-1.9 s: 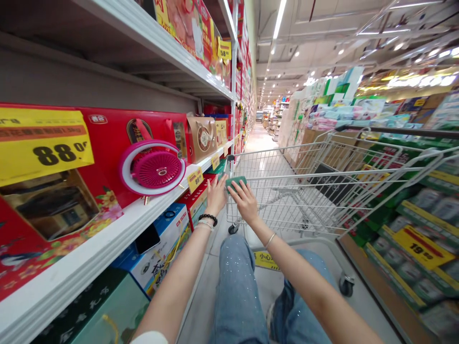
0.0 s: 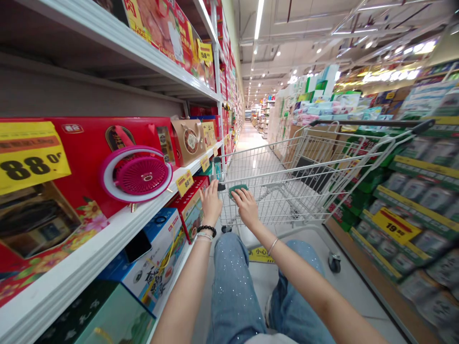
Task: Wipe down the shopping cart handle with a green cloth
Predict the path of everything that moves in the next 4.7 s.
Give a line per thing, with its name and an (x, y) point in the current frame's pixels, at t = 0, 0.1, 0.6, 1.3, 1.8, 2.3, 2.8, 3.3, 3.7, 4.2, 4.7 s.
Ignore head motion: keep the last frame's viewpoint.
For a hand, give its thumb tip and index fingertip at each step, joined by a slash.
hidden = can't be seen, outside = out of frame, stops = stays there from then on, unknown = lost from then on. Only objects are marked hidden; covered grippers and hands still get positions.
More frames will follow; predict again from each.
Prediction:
green cloth: (238, 189) (240, 187) (245, 184) (251, 187) (253, 184) (257, 182) (260, 181) (266, 180) (270, 180) stops
metal shopping cart: (290, 182) (291, 181) (289, 180) (287, 180) (285, 179) (284, 178) (282, 176) (282, 176) (280, 177) (279, 176) (275, 178)
left hand: (214, 199)/(218, 181) (215, 200)/(218, 181) (215, 200)/(217, 182) (236, 209)/(239, 190) (237, 204)/(237, 188) (235, 202)/(236, 187) (234, 202)/(236, 186) (246, 202)/(248, 186) (257, 196)/(258, 180) (255, 196)/(256, 182) (251, 200)/(251, 183)
right hand: (241, 200)/(231, 193) (243, 200)/(233, 191) (247, 196)/(237, 189) (254, 199)/(244, 190) (255, 195)/(246, 187) (261, 193)/(250, 185) (264, 191)/(254, 183) (273, 192)/(261, 181) stops

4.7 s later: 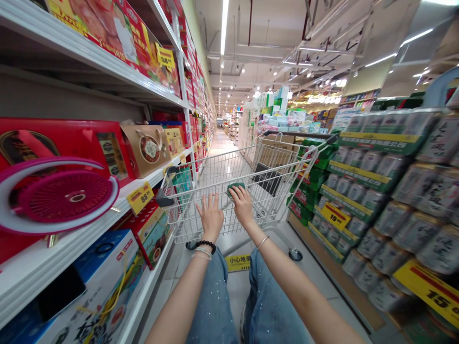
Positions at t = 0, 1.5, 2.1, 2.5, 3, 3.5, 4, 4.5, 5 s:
green cloth: (236, 188) (244, 180) (263, 181) (261, 184) (263, 194) (263, 198) (238, 180) (239, 181) (243, 182)
metal shopping cart: (241, 186) (230, 187) (228, 186) (231, 186) (234, 188) stops
left hand: (216, 211)/(217, 193) (205, 210)/(203, 195) (231, 200)/(229, 187) (232, 203)/(229, 185) (229, 209)/(227, 187) stops
right hand: (238, 199)/(228, 190) (247, 191)/(236, 183) (264, 189)/(257, 185) (263, 187)/(257, 185) (266, 196)/(258, 194) (268, 201)/(259, 199) (239, 192)/(231, 183) (239, 193)/(230, 186) (243, 193)/(234, 186)

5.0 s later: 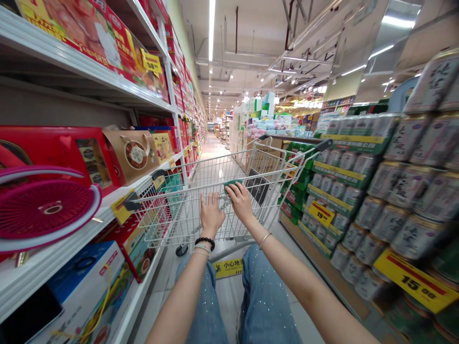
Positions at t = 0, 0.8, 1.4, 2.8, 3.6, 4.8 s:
green cloth: (233, 185) (244, 182) (241, 189) (250, 183) (257, 185) (266, 184)
right hand: (234, 197)/(224, 189) (243, 194)/(234, 185) (242, 197)/(232, 189) (256, 194)/(246, 186) (263, 193)/(252, 184) (269, 190)/(259, 184)

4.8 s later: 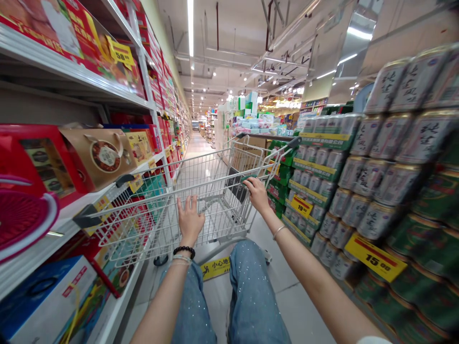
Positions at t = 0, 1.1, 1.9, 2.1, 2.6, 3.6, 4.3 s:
green cloth: (248, 183) (254, 184) (258, 164) (244, 168) (241, 170) (249, 170) (221, 179)
left hand: (198, 213)/(195, 196) (196, 213)/(193, 197) (234, 200)/(233, 184) (233, 199)/(233, 186) (228, 201)/(231, 186) (173, 209)/(173, 195) (150, 216)/(150, 202)
right hand: (252, 189)/(242, 183) (258, 196)/(248, 183) (258, 175)/(248, 164) (243, 179)/(235, 166) (246, 181)/(237, 167) (250, 175)/(243, 166) (226, 184)/(218, 175)

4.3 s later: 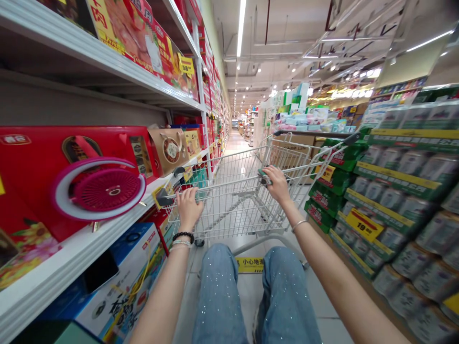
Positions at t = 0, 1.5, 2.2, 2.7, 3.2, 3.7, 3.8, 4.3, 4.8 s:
green cloth: (265, 176) (216, 185) (261, 172) (236, 182) (235, 186) (264, 180) (267, 184) (304, 193) (276, 195)
metal shopping cart: (250, 188) (251, 188) (249, 184) (247, 183) stops
left hand: (201, 201)/(201, 189) (209, 204)/(208, 190) (196, 209)/(193, 195) (205, 206)/(206, 194) (216, 207)/(220, 193) (244, 209)/(248, 194) (251, 210)/(255, 194) (250, 196)/(252, 185) (250, 191)/(251, 194)
right hand: (270, 181)/(262, 172) (216, 196)/(207, 185) (262, 179)/(256, 169) (243, 192)/(231, 181) (238, 198)/(229, 183) (264, 186)/(261, 174) (266, 189)/(263, 178) (303, 192)/(301, 181) (276, 211)/(269, 194)

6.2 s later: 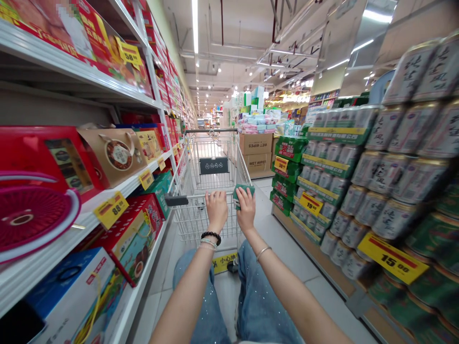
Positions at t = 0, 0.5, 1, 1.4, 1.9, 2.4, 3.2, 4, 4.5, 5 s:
green cloth: (243, 192) (251, 194) (252, 191) (251, 192) (253, 191) (210, 195) (216, 205) (214, 195) (169, 204) (176, 202)
left hand: (224, 197)/(228, 195) (220, 200)/(227, 193) (226, 199)/(230, 194) (218, 200)/(220, 195) (187, 205)/(184, 199) (178, 214)/(182, 200) (182, 225)/(186, 206) (188, 223)/(184, 201) (160, 227)/(156, 206) (164, 222)/(161, 202)
right hand: (242, 205)/(235, 189) (255, 205)/(243, 201) (255, 197)/(251, 183) (256, 199)/(245, 187) (251, 202)/(245, 185) (216, 204)/(201, 196) (219, 218)/(205, 214) (213, 211)/(203, 195) (177, 215)/(157, 210) (183, 214)/(163, 208)

